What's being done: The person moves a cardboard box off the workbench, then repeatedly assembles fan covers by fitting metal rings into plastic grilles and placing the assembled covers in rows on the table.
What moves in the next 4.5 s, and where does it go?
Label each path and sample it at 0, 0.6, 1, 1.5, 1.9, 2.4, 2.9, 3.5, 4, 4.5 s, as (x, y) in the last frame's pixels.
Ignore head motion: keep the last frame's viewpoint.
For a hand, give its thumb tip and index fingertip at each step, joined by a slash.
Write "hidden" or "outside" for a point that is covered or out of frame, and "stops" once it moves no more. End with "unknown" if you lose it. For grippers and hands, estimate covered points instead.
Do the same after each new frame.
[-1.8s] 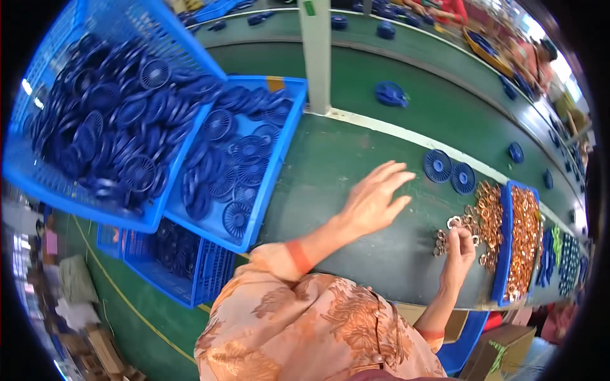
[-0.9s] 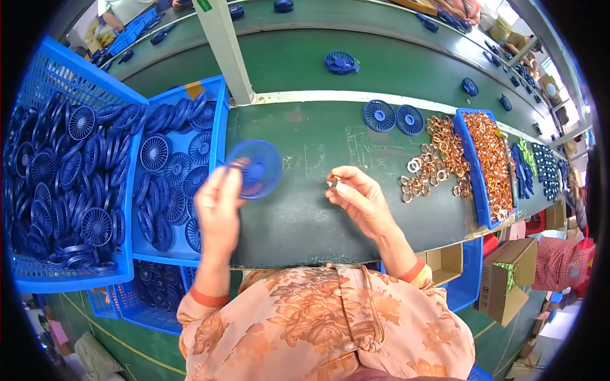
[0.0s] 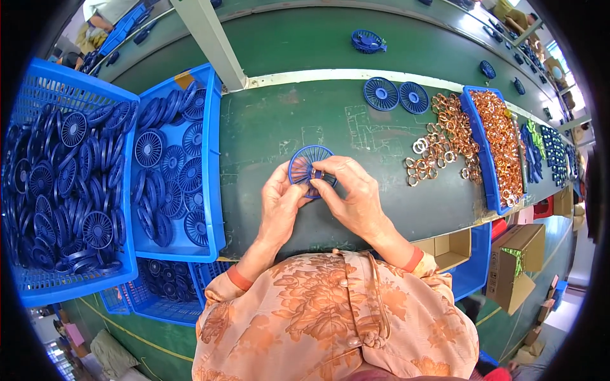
large blue perforated crate of grilles: (67, 183) (67, 183) (67, 183) (67, 183) (67, 183) (67, 207) (66, 209) (59, 206) (68, 172) (63, 179)
shallow blue tray of grilles: (176, 167) (176, 167) (176, 167) (176, 167) (176, 167) (166, 181) (151, 189) (135, 195) (157, 157) (157, 157)
round blue fan grille: (313, 171) (319, 188) (344, 117) (348, 94) stops
copper metal ring: (315, 171) (311, 192) hidden hidden hidden hidden hidden hidden hidden hidden
left hand: (304, 183)/(305, 161) (307, 191)/(313, 175) (342, 126)/(344, 114) (330, 155)/(331, 133) (128, 263)/(116, 274) (118, 259)/(119, 261) (118, 259)/(116, 264) (118, 258)/(113, 263) (121, 264)/(111, 271) (165, 181)/(159, 170)
right hand: (320, 181)/(320, 164) (321, 199)/(322, 185) (385, 174)/(392, 160) (417, 146)/(425, 150) (248, 198)/(252, 157) (207, 205)/(210, 160) (209, 203)/(211, 160) (200, 204)/(202, 164) (251, 192)/(254, 167) (417, 150)/(425, 157)

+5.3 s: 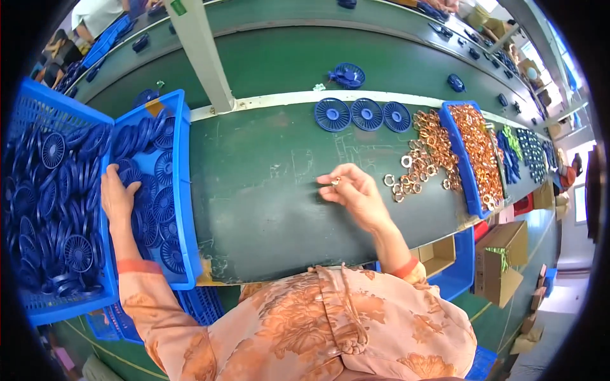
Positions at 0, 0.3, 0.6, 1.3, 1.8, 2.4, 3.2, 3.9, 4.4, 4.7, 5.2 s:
round blue fan grille: (127, 174) (193, 194) (281, 200) (288, 206) (288, 216) (283, 183) (300, 117) stops
round blue fan grille: hidden hidden hidden hidden hidden hidden hidden (170, 166) (266, 186) (282, 193) (284, 195)
copper metal ring: (335, 181) (319, 190) (315, 193) (287, 203) hidden hidden hidden hidden hidden hidden hidden
copper metal ring: hidden hidden hidden hidden hidden hidden (417, 168) (327, 185) (307, 184) (293, 190) (282, 195)
left hand: (136, 183)/(117, 163) (187, 196)/(178, 189) (268, 199)/(270, 195) (277, 199)/(287, 196) (281, 200)/(289, 204) (287, 181)/(279, 169) (225, 170)/(214, 147) (175, 171)/(168, 171) (243, 190)/(255, 178) (261, 194)/(276, 185) (268, 203)/(276, 191)
right hand: (340, 176)/(335, 173) (317, 189)/(311, 182) (320, 197)/(313, 184) (294, 209)/(289, 197) (296, 222)/(290, 211) (395, 165)/(405, 160) (425, 162)/(422, 162) (327, 182)/(323, 175) (310, 190)/(304, 173) (295, 199)/(295, 180) (288, 203)/(288, 190)

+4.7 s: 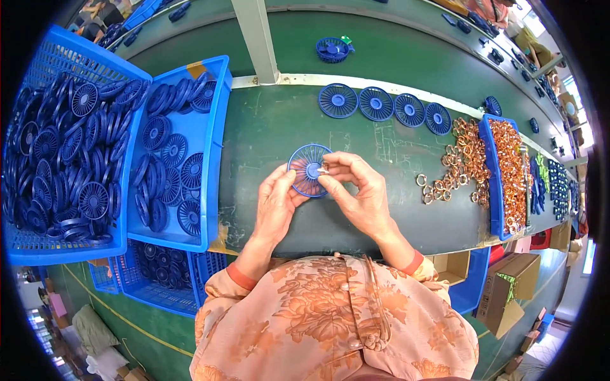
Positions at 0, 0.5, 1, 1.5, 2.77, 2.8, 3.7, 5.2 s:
round blue fan grille: (312, 170) (313, 174) (305, 160) (294, 96) stops
round blue fan grille: hidden hidden hidden hidden (186, 133) (185, 135) (307, 181) (338, 197)
copper metal ring: (323, 170) (311, 173) (308, 162) hidden hidden hidden hidden hidden
copper metal ring: hidden hidden hidden (419, 177) (336, 170) (336, 171) (315, 179) (335, 200)
left hand: (290, 169)/(306, 162) (295, 179)/(305, 169) (306, 163)/(299, 156) (302, 119)/(299, 98) (192, 137)/(165, 118) (188, 138)/(163, 121) (292, 182)/(300, 172) (334, 198)/(333, 183)
right hand: (323, 179)/(327, 159) (315, 183)/(318, 169) (374, 180)/(382, 163) (417, 179)/(422, 178) (346, 174)/(341, 162) (344, 176)/(339, 164) (317, 189)/(319, 170) (348, 197)/(347, 187)

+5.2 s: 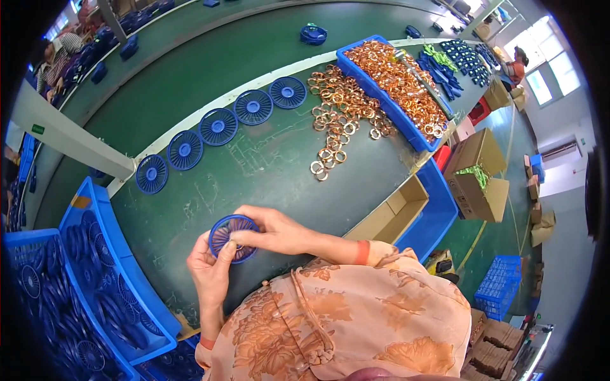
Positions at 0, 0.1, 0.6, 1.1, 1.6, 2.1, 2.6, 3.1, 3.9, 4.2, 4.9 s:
round blue fan grille: (234, 238) (211, 232) (129, 203) stops
round blue fan grille: hidden hidden hidden (94, 256) (92, 254) (202, 237) (203, 242) (211, 239) (242, 236) (242, 202) (286, 132)
copper metal ring: (233, 242) (214, 236) hidden hidden hidden hidden hidden hidden hidden hidden hidden
copper metal ring: hidden hidden (345, 154) (362, 158) (258, 206) (230, 224) (208, 240) (210, 239) (241, 235) hidden hidden
left hand: (229, 242)/(223, 229) (211, 238)/(202, 226) (148, 206)/(136, 193) (105, 256)/(90, 251) (92, 266)/(95, 260) (190, 245)/(197, 230) (193, 248)/(200, 234) (202, 240)/(210, 234) (232, 238)/(230, 225) (245, 210)/(240, 199) (300, 155)/(299, 134)
right hand: (240, 233)/(236, 222) (268, 210)/(266, 195) (348, 157)/(346, 151) (355, 161)/(359, 160) (264, 211)/(252, 190) (235, 227)/(225, 213) (216, 244)/(204, 230) (221, 245)/(213, 237) (259, 239)/(253, 206) (340, 177)/(341, 169) (334, 158)/(337, 158)

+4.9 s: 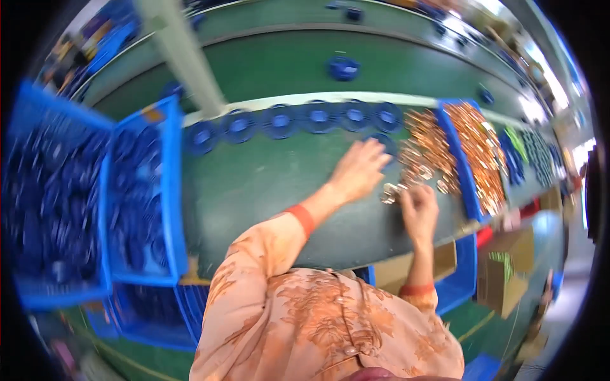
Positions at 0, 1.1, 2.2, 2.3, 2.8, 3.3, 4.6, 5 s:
round blue fan grille: hidden (139, 196) (266, 210) (269, 211) (280, 223) (325, 191) (344, 155) (344, 155)
copper metal ring: (403, 189) (293, 208) (267, 210) (269, 212) (274, 224) (326, 195) hidden hidden
copper metal ring: hidden hidden hidden hidden hidden hidden (399, 187) (416, 174)
left hand: (380, 176)/(388, 158) (154, 207)/(132, 187) (257, 211)/(264, 204) (260, 211)/(266, 204) (268, 214)/(276, 211) (323, 201)/(321, 189) (256, 202)/(253, 184) (156, 176)/(147, 160)
right hand: (407, 192)/(408, 193) (305, 211)/(297, 194) (275, 217)/(271, 203) (277, 219)/(273, 204) (284, 230)/(280, 219) (407, 151)/(410, 139) (396, 193)/(399, 193) (418, 172)/(414, 173)

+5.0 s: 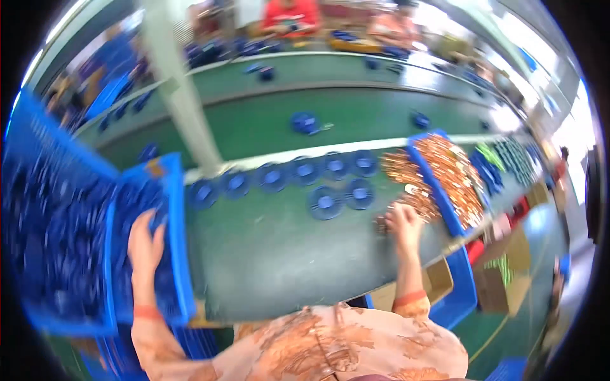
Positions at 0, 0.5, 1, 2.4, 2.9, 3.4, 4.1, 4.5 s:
round blue fan grille: hidden (162, 211) (263, 248) (286, 252) (294, 268) (304, 268) (289, 219) (294, 209)
copper metal ring: (396, 208) (357, 226) (327, 233) (284, 251) (293, 260) (301, 269) hidden hidden
copper metal ring: hidden hidden hidden hidden hidden hidden (385, 218) (399, 219)
left hand: (163, 226)/(153, 211) (165, 223)/(151, 208) (262, 250)/(255, 242) (276, 247)/(285, 248) (284, 251)/(290, 264) (298, 266)/(300, 257) (286, 232)/(292, 217) (302, 233)/(299, 209)
right hand: (397, 206)/(394, 207) (359, 225)/(354, 221) (327, 233)/(324, 223) (292, 258)/(289, 245) (298, 276)/(294, 269) (305, 280)/(304, 255) (384, 222)/(388, 219) (408, 218)/(405, 212)

